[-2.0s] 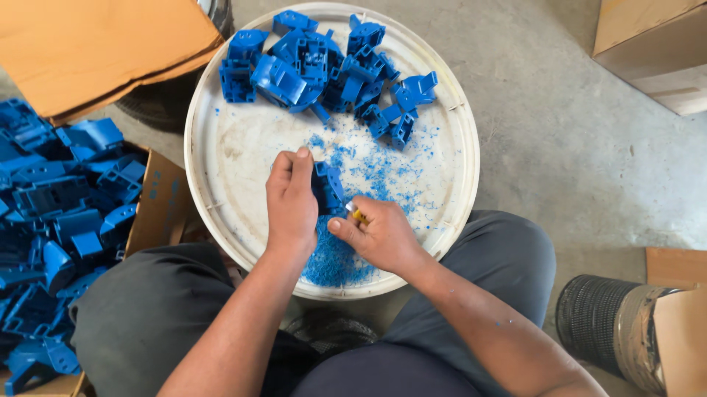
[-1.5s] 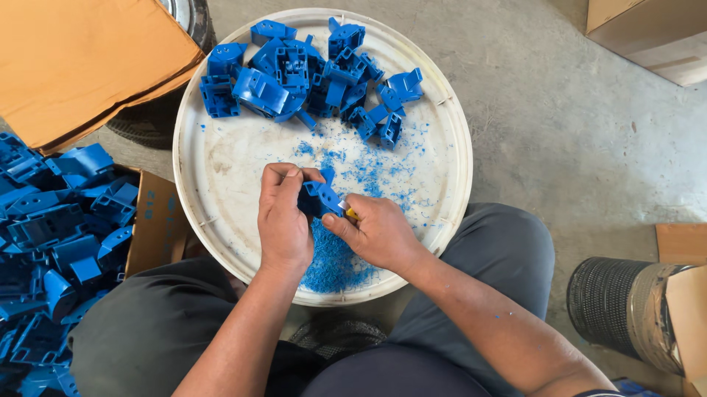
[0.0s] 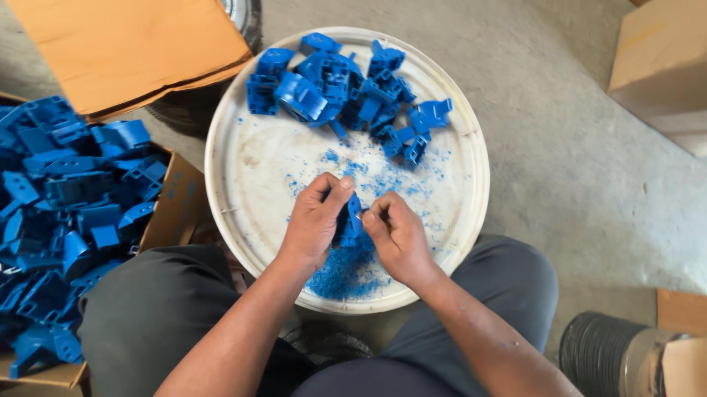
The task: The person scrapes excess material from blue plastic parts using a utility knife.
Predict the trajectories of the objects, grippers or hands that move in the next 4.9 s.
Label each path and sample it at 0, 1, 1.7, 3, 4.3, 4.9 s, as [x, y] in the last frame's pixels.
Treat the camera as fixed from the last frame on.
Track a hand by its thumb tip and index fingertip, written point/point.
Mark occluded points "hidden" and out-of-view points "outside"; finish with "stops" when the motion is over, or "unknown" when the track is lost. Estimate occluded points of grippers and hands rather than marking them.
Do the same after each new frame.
yellow utility knife: [363, 215] [368, 217] [367, 216] [367, 221] [389, 223] [372, 234]
right hand: [365, 215]/[374, 219] [342, 237]/[361, 216] [343, 236]/[363, 216] [344, 236]/[364, 221] [341, 251]/[372, 237] [336, 248]/[370, 238]

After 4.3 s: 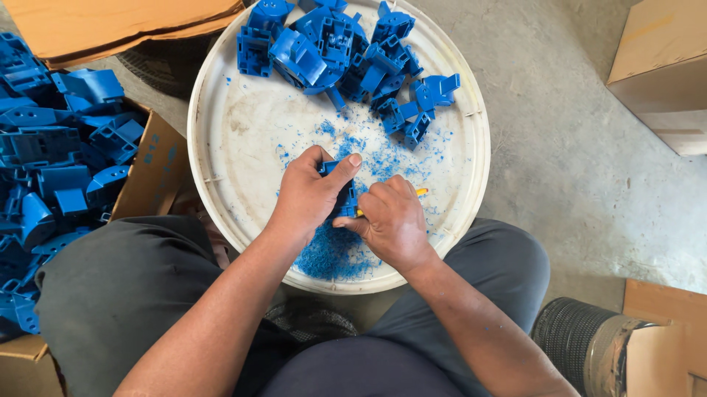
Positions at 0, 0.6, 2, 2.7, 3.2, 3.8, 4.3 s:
blue plastic part: [344, 194] [345, 190] [344, 175] [348, 185] [345, 175] [335, 170] [336, 175]
yellow utility knife: [387, 203] [368, 213] [360, 205] [360, 240] [350, 200] [355, 195] [346, 208]
left hand: [357, 155]/[337, 175] [344, 147]/[337, 169] [346, 149]/[334, 148] [348, 157]/[338, 156] [343, 150]/[330, 153] [332, 146]/[320, 151] [335, 149]/[326, 148]
right hand: [335, 229]/[368, 217] [331, 226]/[367, 217] [360, 206]/[334, 203] [345, 216]/[321, 220] [352, 210]/[344, 199] [355, 202]/[354, 210] [354, 219]/[344, 217]

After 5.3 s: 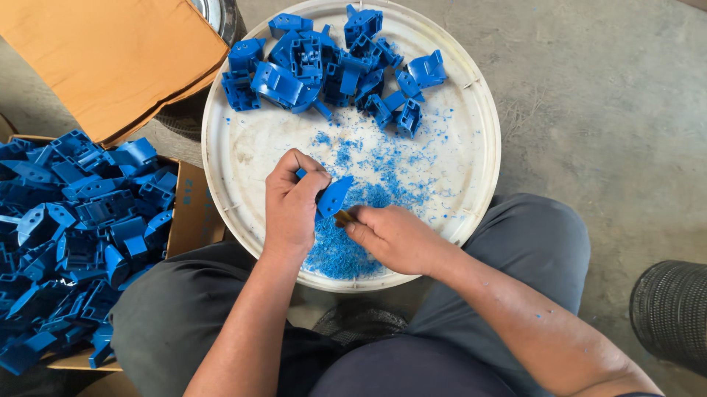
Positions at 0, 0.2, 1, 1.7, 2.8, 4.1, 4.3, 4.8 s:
blue plastic part: [331, 195] [330, 197] [321, 193] [318, 192] [368, 202] [354, 199] [327, 203] [330, 216]
yellow utility knife: [345, 218] [339, 229] [355, 225] [367, 201] [380, 188] [389, 185] [373, 195] [357, 227]
left hand: [323, 175]/[316, 179] [322, 177]/[312, 182] [314, 172]/[305, 178] [306, 169]/[301, 165] [354, 181]/[349, 185] [369, 228]/[359, 181] [359, 231]/[341, 184] [349, 248]/[348, 204]
right hand: [346, 231]/[355, 235] [343, 236]/[352, 248] [361, 238]/[365, 235] [368, 213]/[366, 212] [367, 208]/[369, 209] [378, 194]/[378, 193] [377, 202]/[367, 196] [356, 236]/[360, 224]

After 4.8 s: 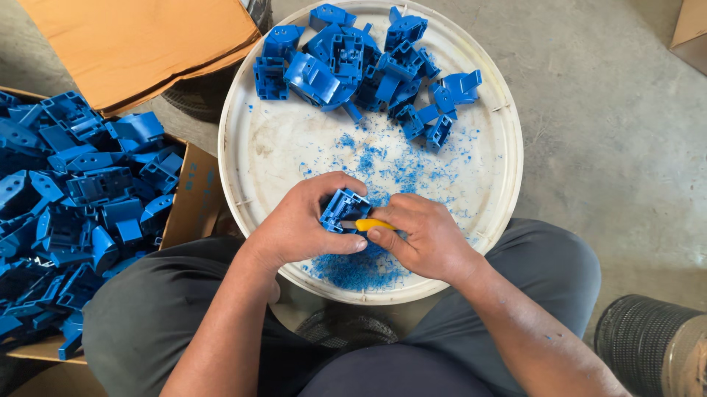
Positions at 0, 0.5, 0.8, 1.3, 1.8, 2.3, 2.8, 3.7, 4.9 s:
yellow utility knife: [370, 225] [368, 223] [367, 223] [370, 218] [369, 220] [368, 214] [371, 208] stops
left hand: [362, 246]/[365, 201] [367, 250]/[367, 198] [374, 247]/[365, 198] [383, 238]/[365, 201] [378, 243]/[366, 202] [386, 233]/[364, 196] [393, 225]/[363, 189] [386, 234]/[370, 191] [372, 229]/[367, 189]
right hand: [369, 234]/[373, 222] [367, 234]/[374, 221] [370, 233]/[376, 219] [375, 229]/[373, 213] [375, 229]/[377, 217] [383, 227]/[376, 211] [385, 223]/[373, 206] [381, 219]/[380, 208] [377, 218]/[378, 206]

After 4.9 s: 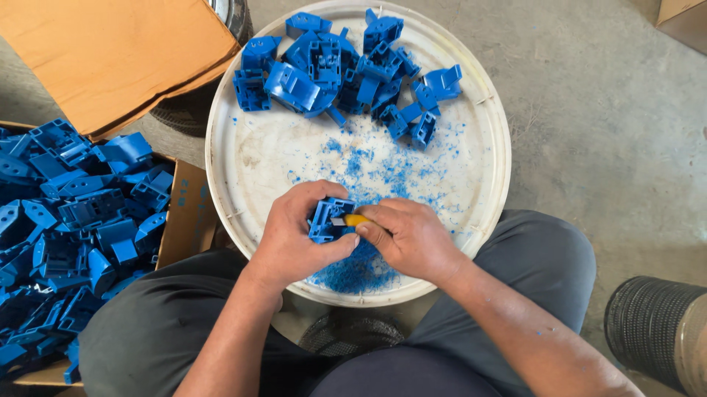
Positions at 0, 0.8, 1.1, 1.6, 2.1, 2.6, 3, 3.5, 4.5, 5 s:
right hand: [357, 228]/[359, 216] [360, 218]/[355, 215] [365, 215]/[367, 219] [360, 219]/[370, 226] [359, 217]/[367, 222] [362, 217]/[368, 221] [360, 218]/[368, 223] [362, 214]/[370, 219] [360, 219]/[370, 225] [356, 225]/[359, 226]

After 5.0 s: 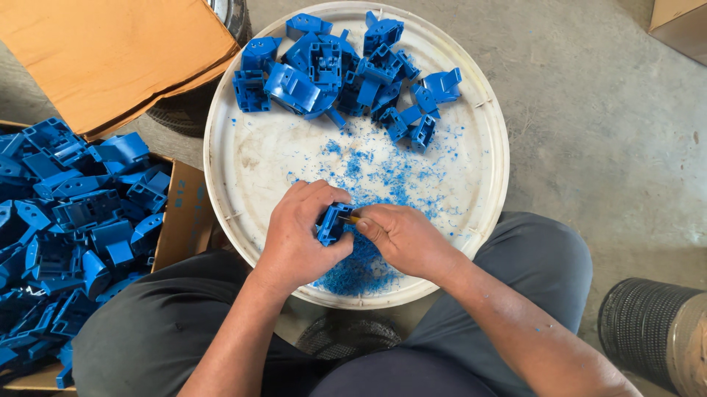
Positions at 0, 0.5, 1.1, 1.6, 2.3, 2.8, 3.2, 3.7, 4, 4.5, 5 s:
blue plastic part: [334, 223] [335, 213] [336, 214] [341, 217] [331, 206] [334, 209] stops
yellow utility knife: [353, 219] [354, 207] [354, 210] [356, 214] [356, 203] [358, 210] stops
left hand: [346, 233]/[346, 204] [366, 224]/[344, 197] [371, 225]/[344, 194] [372, 230]/[347, 198] [366, 222]/[340, 187] [363, 233]/[343, 188] [357, 234]/[342, 189] [359, 236]/[346, 195] stops
right hand: [357, 224]/[360, 225] [364, 217]/[355, 191] [367, 216]/[364, 220] [367, 216]/[365, 224] [366, 215]/[358, 207] stops

